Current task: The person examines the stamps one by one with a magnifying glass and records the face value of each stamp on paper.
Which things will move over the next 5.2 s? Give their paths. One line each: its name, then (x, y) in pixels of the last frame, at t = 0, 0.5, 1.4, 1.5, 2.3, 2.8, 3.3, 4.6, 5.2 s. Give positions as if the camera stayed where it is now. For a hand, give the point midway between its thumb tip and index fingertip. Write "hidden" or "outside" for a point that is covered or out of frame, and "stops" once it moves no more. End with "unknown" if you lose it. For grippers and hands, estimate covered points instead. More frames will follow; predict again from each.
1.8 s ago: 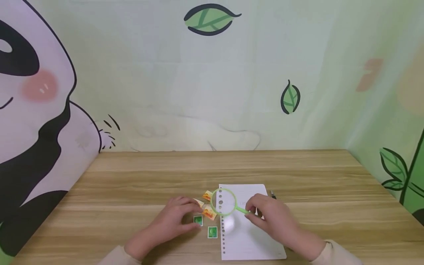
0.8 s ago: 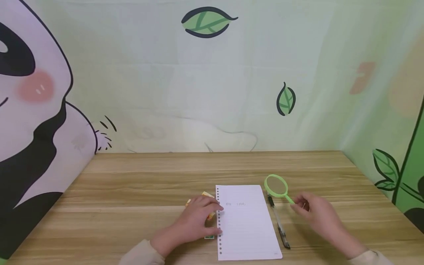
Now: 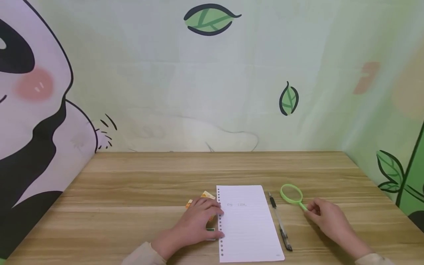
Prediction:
black and clear pen: (280, 221) (280, 221) (280, 221) (280, 221) (280, 223) (280, 222) (281, 223) (274, 208) (273, 205)
right hand: (296, 206) (296, 208) (274, 194) (271, 196) (264, 201) (263, 201) (265, 201) (268, 193) (266, 193)

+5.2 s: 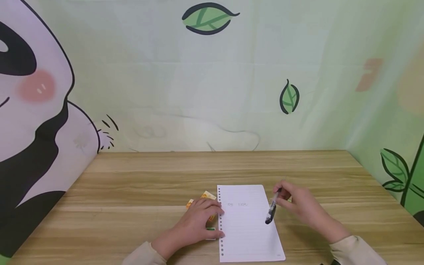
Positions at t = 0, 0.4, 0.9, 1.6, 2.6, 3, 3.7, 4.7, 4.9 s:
black and clear pen: (274, 205) (278, 199) (290, 193) (283, 194) (277, 199) (278, 200) (280, 198) stops
right hand: (267, 192) (265, 192) (263, 187) (252, 186) (246, 194) (247, 194) (250, 194) stops

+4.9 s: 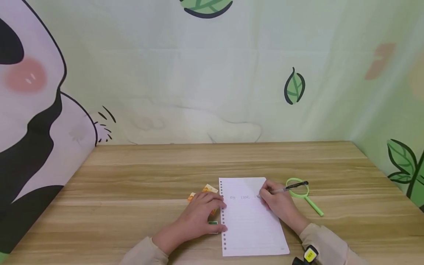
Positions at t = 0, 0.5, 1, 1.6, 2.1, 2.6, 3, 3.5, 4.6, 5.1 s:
black and clear pen: (283, 189) (286, 190) (286, 190) (285, 189) (285, 189) (285, 188) (286, 188) (288, 189) (289, 186) (292, 191)
right hand: (255, 189) (256, 188) (257, 188) (258, 188) (257, 189) (258, 189) (257, 189) (257, 186) (258, 179) (260, 181)

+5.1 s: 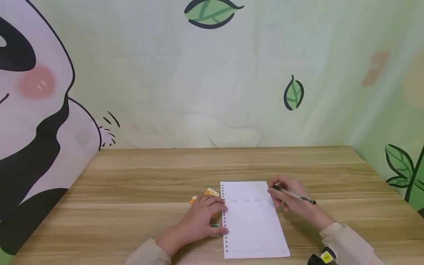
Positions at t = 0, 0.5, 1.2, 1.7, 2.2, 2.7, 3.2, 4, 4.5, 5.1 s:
black and clear pen: (293, 194) (290, 205) (285, 214) (290, 218) (289, 221) (289, 227) (288, 227) (282, 226) stops
right hand: (261, 185) (267, 186) (275, 180) (273, 180) (273, 181) (270, 190) (269, 192) (271, 192) (283, 188) (297, 195)

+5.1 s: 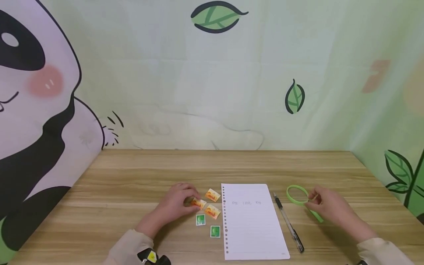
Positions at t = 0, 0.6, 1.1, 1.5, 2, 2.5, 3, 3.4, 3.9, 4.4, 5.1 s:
green magnifying glass: (305, 203) (304, 203) (305, 203) (304, 190) (289, 177) (262, 178) (227, 186) (213, 196) (208, 205) (207, 207) (232, 189)
right hand: (298, 197) (302, 205) (305, 204) (305, 193) (292, 182) (267, 180) (237, 187) (225, 195) (221, 202) (221, 204) (241, 191)

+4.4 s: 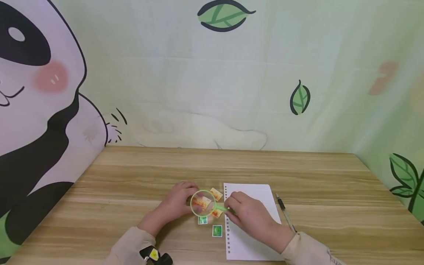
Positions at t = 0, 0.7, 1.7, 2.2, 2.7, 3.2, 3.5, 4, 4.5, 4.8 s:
green magnifying glass: (213, 206) (242, 189) (293, 183) (305, 194) (308, 201) (306, 209) (306, 211) (300, 203) stops
left hand: (199, 198) (202, 197) (222, 208) (226, 216) stops
right hand: (223, 204) (244, 191) (283, 187) (296, 197) (303, 204) (303, 210) (303, 213) (301, 205) (286, 199) (279, 203)

